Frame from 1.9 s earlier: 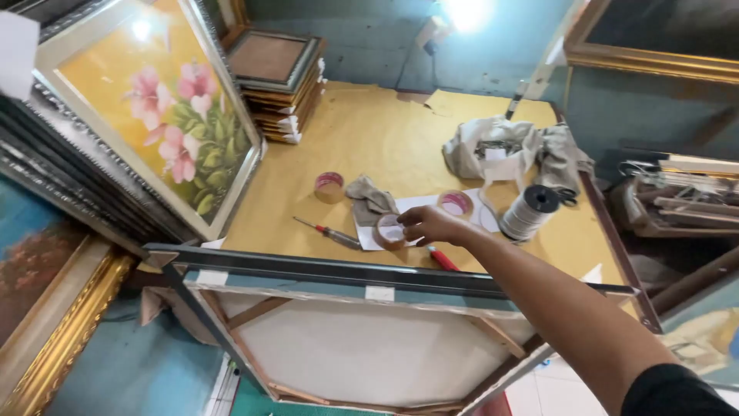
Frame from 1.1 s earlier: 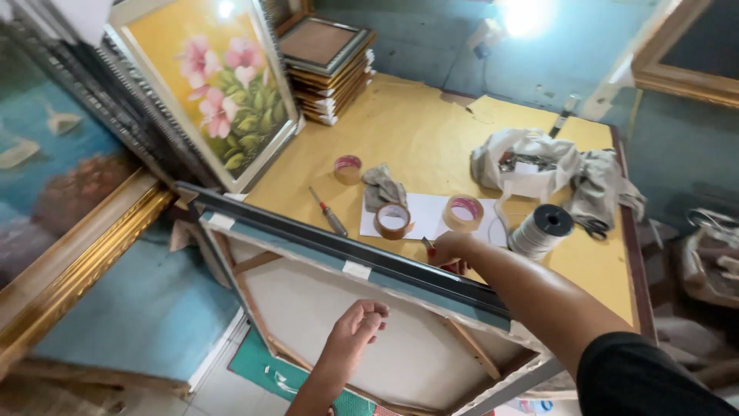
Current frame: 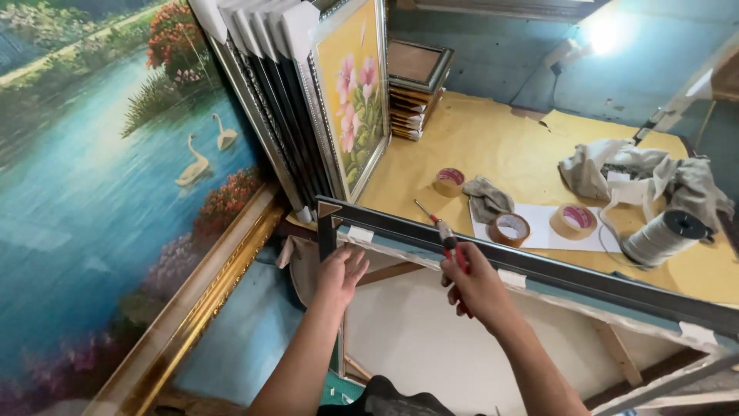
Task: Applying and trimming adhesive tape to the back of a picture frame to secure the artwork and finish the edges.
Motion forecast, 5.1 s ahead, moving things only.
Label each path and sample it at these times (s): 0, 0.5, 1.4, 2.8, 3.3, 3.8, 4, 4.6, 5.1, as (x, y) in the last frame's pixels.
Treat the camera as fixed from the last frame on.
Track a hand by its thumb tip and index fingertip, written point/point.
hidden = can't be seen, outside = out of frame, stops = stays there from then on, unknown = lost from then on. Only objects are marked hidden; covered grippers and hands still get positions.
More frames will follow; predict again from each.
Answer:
red utility knife: (455, 254) (379, 236) (432, 265) (348, 233) stops
left hand: (349, 250)/(348, 244) (347, 248)/(348, 241) (357, 252)/(356, 244) (349, 241)/(340, 247) (353, 244)/(337, 253) stops
right hand: (445, 262)/(446, 253) (383, 240)/(390, 246) (431, 267)/(433, 275) (349, 237)/(357, 233) stops

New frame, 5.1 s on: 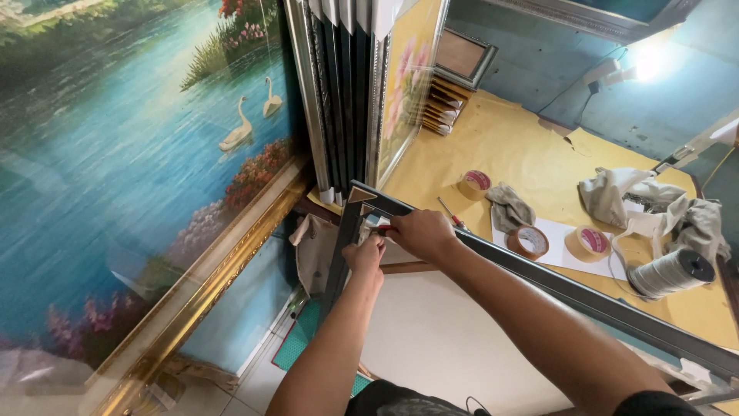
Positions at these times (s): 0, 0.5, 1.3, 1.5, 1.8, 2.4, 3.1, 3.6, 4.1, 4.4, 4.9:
red utility knife: (386, 229) (386, 228) (388, 231) (387, 231) (390, 234) (413, 243) (431, 244) (418, 246) (424, 249) (449, 259) (489, 258)
left hand: (384, 237)/(362, 243) (384, 239)/(355, 246) (381, 242)/(366, 245) (380, 242)/(361, 245) (380, 241)/(356, 247) (381, 239)/(353, 247) (405, 248)/(390, 247) (403, 249)/(381, 248) (401, 248)/(376, 248) (400, 247)/(374, 248) (426, 256)/(424, 259)
right hand: (389, 232)/(396, 229) (388, 231)/(402, 234) (392, 230)/(408, 236) (392, 233)/(406, 237) (397, 237)/(405, 237) (422, 246)/(427, 243) (435, 247)/(437, 244) (424, 249)/(429, 249) (440, 251)/(444, 255) (456, 263)/(461, 263) (489, 265)/(493, 264)

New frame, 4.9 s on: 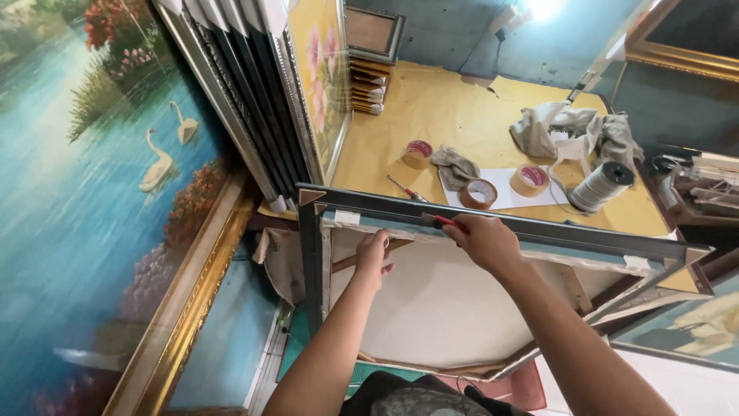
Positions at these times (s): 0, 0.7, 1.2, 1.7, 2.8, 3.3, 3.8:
red utility knife: (445, 222) (421, 234) (436, 239) (415, 220) (387, 228) stops
right hand: (447, 228)/(450, 226) (427, 239)/(431, 236) (438, 240)/(442, 235) (418, 226)/(418, 222) (394, 230)/(402, 227) (393, 230)/(401, 225) (399, 228)/(404, 226)

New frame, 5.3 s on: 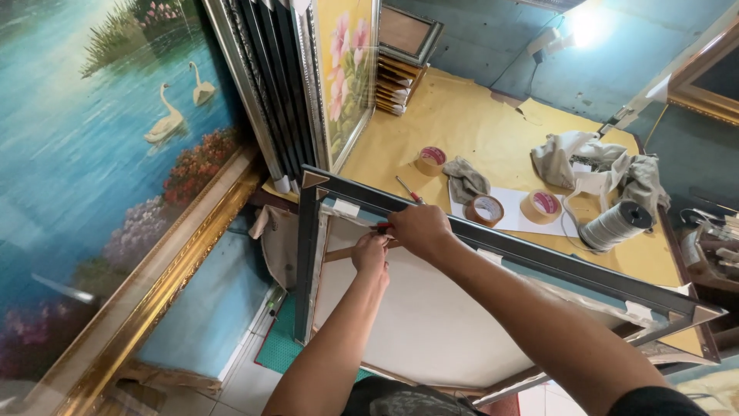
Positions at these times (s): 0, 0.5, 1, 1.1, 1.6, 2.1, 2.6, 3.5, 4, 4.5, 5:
red utility knife: (383, 226) (387, 228) (395, 233) (395, 234) (424, 240) (432, 242) (420, 243) (496, 249) (504, 262) (466, 259) (519, 275)
long white canvas strip: hidden hidden hidden hidden (396, 241) (406, 246) (399, 244) (437, 252) (449, 260) (439, 263) (466, 270)
left hand: (385, 239)/(382, 235) (385, 240)/(383, 234) (384, 237)/(380, 234) (384, 239)/(381, 235) (384, 241)/(379, 237) (408, 254)/(405, 256) (408, 250)/(407, 255) (422, 253)/(414, 248) (447, 265)/(441, 262) (446, 267)/(441, 267) (449, 271)/(445, 272)
right hand: (391, 229)/(399, 229) (402, 228)/(405, 230) (405, 234)/(413, 237) (409, 234)/(417, 237) (429, 244)/(436, 243) (438, 249)/(443, 245) (427, 247)/(433, 247) (499, 258)/(499, 257) (506, 269)/(505, 264) (476, 261)/(480, 258) (527, 279)/(530, 278)

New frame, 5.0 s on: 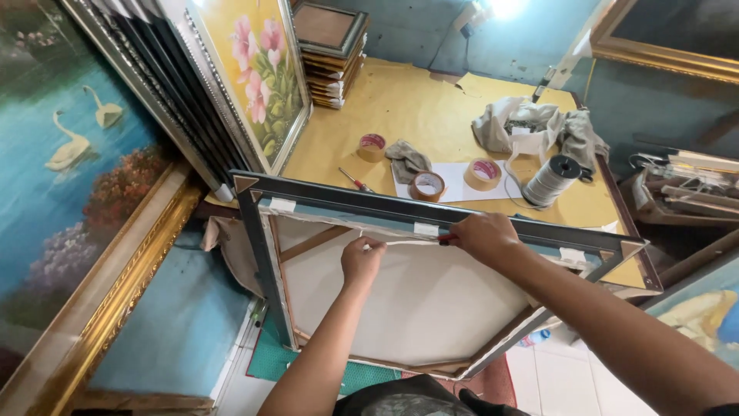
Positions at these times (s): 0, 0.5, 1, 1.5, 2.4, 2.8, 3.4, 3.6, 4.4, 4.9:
red utility knife: (446, 238) (445, 239) (479, 245) (538, 250) (522, 255) (552, 260) (592, 265) (587, 264) (631, 272) (632, 288)
long white canvas strip: (402, 243) (433, 248) (488, 260) (607, 288) (626, 289) (660, 296) outside outside outside outside
left hand: (385, 247)/(383, 248) (424, 243)/(406, 233) (420, 249)/(419, 251) (456, 245)/(448, 243) (502, 269)/(499, 271) (501, 272)/(502, 275) (537, 263)/(530, 261) (567, 274)/(551, 279) (603, 295)/(589, 305) (593, 303)/(577, 310)
right hand: (452, 240)/(457, 239) (451, 243)/(457, 240) (488, 246)/(493, 246) (539, 254)/(541, 249) (532, 257)/(536, 255) (562, 262)/(563, 259) (598, 269)/(598, 262) (594, 267)/(596, 262) (642, 279)/(641, 273) (641, 296)/(640, 293)

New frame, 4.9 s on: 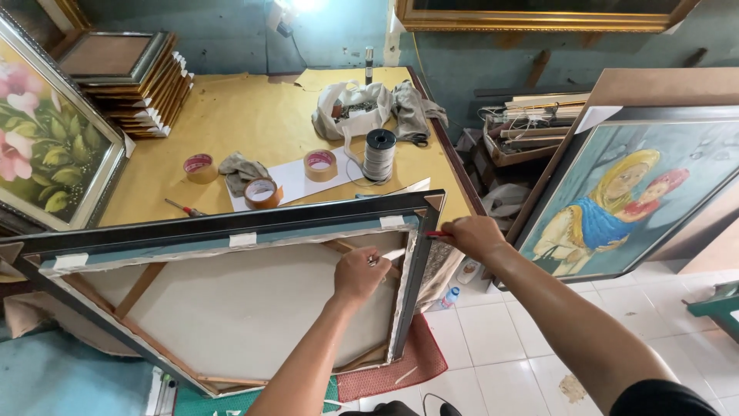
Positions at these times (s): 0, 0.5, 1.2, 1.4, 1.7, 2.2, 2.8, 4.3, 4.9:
red utility knife: (436, 235) (451, 242) (433, 228) (417, 219) (410, 220) (408, 222) (421, 221) (420, 225) (352, 226)
long white canvas strip: (391, 255) (421, 334) (421, 334) (421, 334) (421, 334) (421, 334) (421, 334) (421, 334) hidden
left hand: (384, 262)/(375, 272) (403, 256)/(394, 246) (402, 228)/(395, 230) (403, 228)/(396, 229) (403, 227)/(396, 230) (405, 228)/(399, 229) (406, 231)/(399, 231) (369, 257)/(359, 256) (310, 244)/(302, 240)
right hand: (442, 240)/(446, 237) (446, 247)/(452, 242) (433, 232)/(436, 226) (423, 222)/(426, 217) (415, 223)/(421, 218) (414, 221)/(424, 220) (427, 223)/(437, 221) (419, 234)/(427, 239) (352, 231)/(360, 230)

